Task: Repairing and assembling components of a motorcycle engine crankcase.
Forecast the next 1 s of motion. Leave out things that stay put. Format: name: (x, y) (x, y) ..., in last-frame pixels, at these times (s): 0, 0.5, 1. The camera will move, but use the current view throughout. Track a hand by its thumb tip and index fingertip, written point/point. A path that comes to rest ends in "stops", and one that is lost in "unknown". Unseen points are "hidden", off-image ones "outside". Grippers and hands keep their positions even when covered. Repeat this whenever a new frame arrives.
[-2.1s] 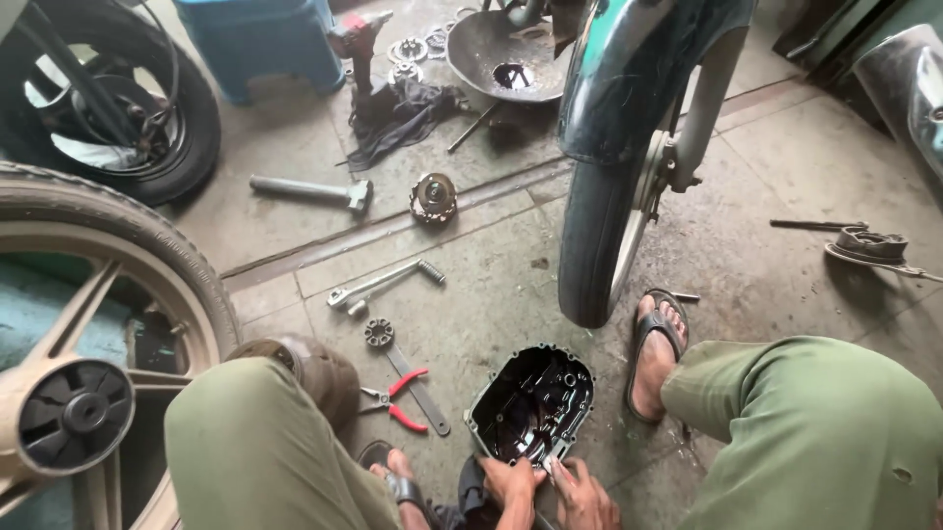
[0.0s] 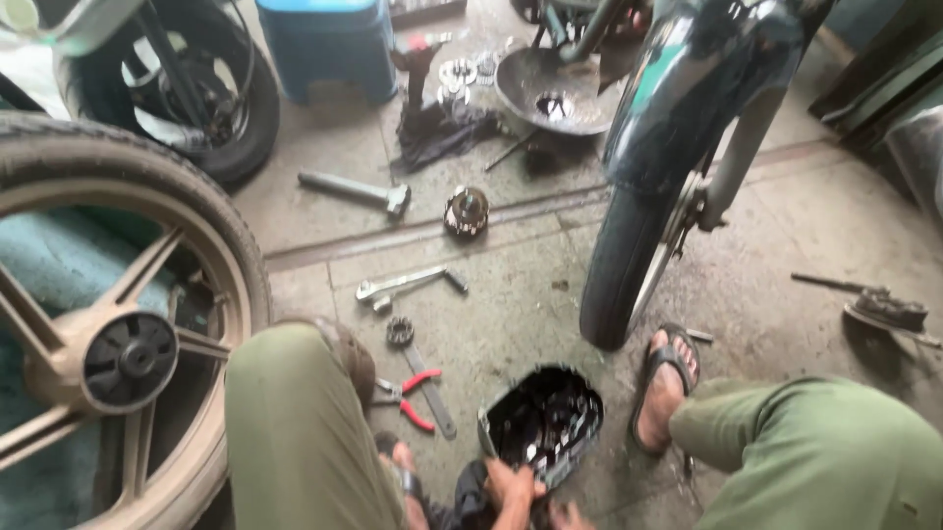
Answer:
engine crankcase cover: (541, 427) (540, 414) (541, 390)
left hand: (523, 471)/(496, 454) (531, 473)/(521, 466) (539, 437)/(527, 437)

